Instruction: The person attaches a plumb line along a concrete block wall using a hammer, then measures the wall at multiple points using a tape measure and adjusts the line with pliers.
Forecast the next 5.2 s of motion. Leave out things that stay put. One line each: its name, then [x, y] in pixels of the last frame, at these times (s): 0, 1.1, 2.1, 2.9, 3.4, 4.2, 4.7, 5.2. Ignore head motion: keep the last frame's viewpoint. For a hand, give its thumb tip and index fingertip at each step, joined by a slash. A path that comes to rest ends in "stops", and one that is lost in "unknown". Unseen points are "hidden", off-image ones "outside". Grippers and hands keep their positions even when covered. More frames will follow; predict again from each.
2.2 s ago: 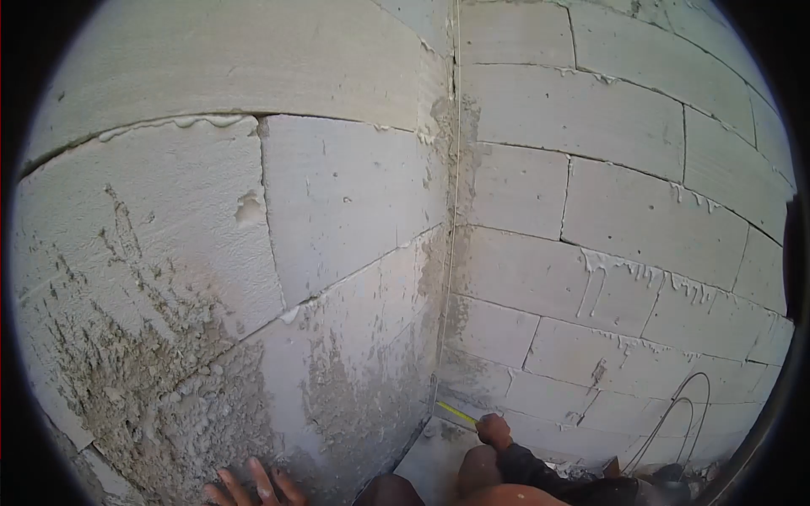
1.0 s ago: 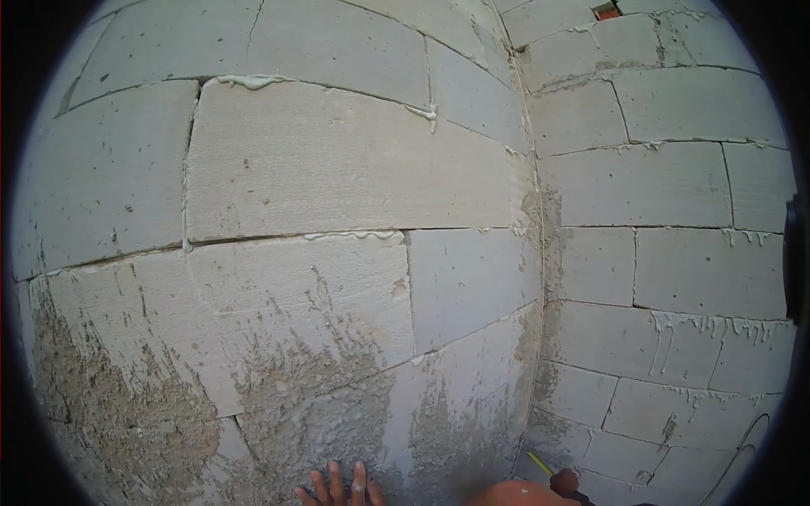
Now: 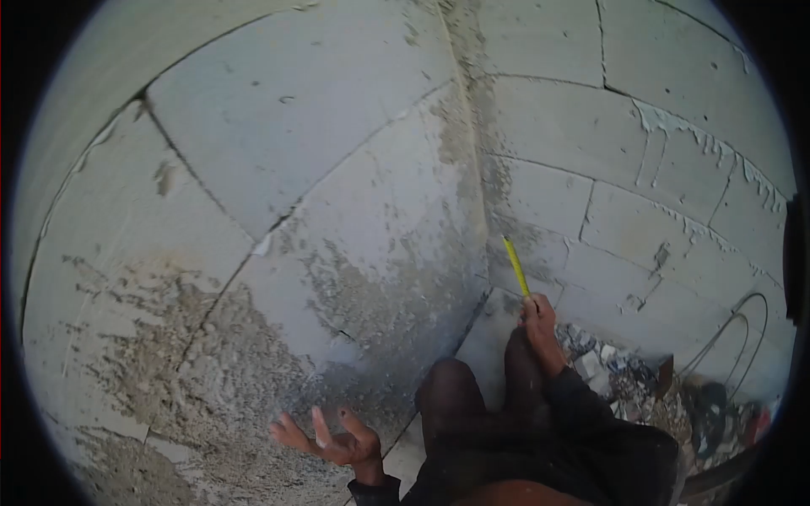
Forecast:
red and black tape measure with yellow blade: [523, 285] [443, 351] hidden hidden hidden hidden hidden hidden
left hand: [343, 407]/[320, 394] [449, 345]/[462, 345] unknown
right hand: [527, 299]/[524, 305] [610, 443]/[630, 420] unknown

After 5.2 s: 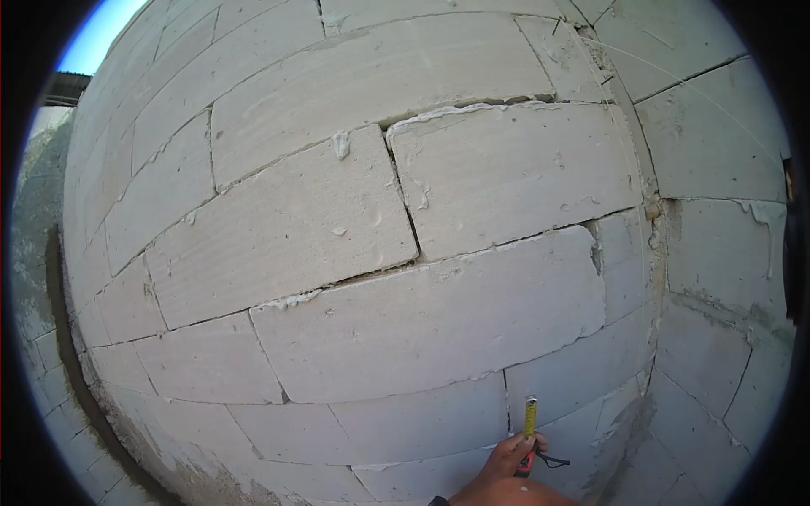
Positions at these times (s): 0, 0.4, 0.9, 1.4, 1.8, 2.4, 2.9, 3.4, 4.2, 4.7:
red and black tape measure with yellow blade: [528, 443] [575, 463] [605, 453] hidden outside [671, 7] [669, 10] [667, 14] stops
left hand: [531, 437]/[545, 441] [581, 452]/[596, 456] [592, 393]/[623, 392] [549, 410]/[573, 396] [561, 412]/[579, 395] [567, 407]/[583, 392] stops
right hand: outside/[592, 504] outside/[634, 495] [611, 478]/[614, 467] unknown

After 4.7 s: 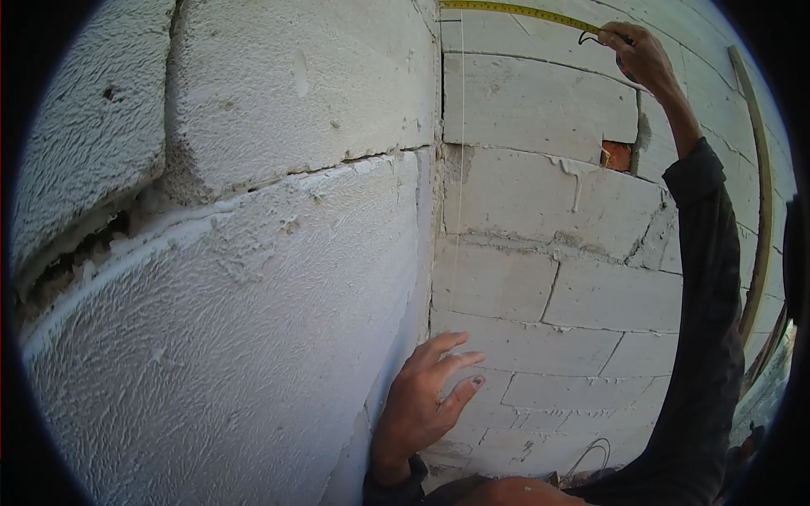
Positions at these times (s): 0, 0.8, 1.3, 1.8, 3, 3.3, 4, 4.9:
red and black tape measure with yellow blade: [589, 29] [591, 21] [590, 22] [590, 21] [599, 269] [503, 372] [435, 426] [427, 423]
thin white plumb line string: [462, 177] [462, 177] [462, 177] [462, 177] [462, 177] [462, 177] [462, 177] [459, 161]
left hand: [479, 380]/[480, 355] [478, 381]/[480, 357] [479, 381]/[479, 357] [477, 381]/[479, 357] [483, 366]/[485, 345] [502, 368]/[508, 346] [402, 429]/[422, 408] [419, 416]/[426, 406]
right hand: [601, 30]/[600, 25] [606, 26]/[605, 21] [605, 25]/[605, 20] [607, 25]/[606, 22] [604, 254]/[585, 268] [511, 372]/[499, 377] [493, 98]/[483, 76] [448, 19]/[448, 20]

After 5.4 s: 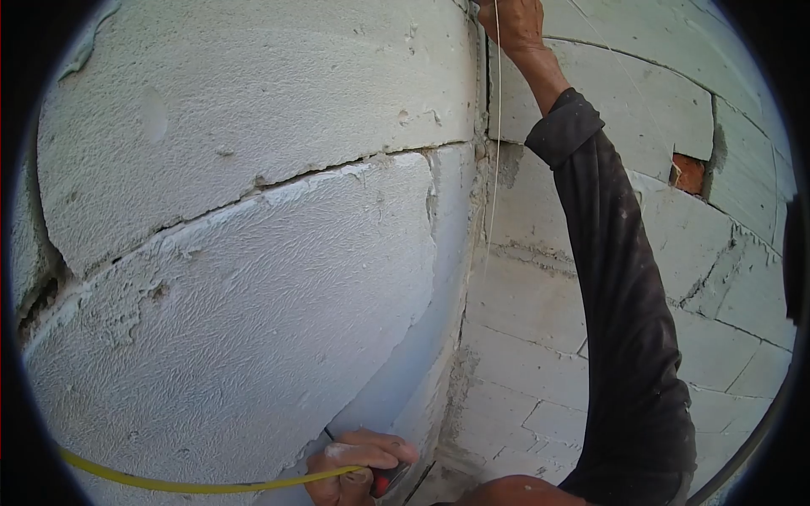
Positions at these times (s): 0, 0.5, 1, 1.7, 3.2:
red and black tape measure with yellow blade: [372, 474] [375, 474] [375, 473] [546, 404] [644, 2]
thin white plumb line string: [497, 158] [497, 158] [495, 185] stops
left hand: [364, 472]/[391, 453] [359, 462]/[383, 455] [368, 462]/[399, 452] [448, 493]/[439, 431] [417, 474]/[424, 444]
right hand: outside outside [568, 60]/[572, 39] [556, 387]/[532, 384] [663, 4]/outside

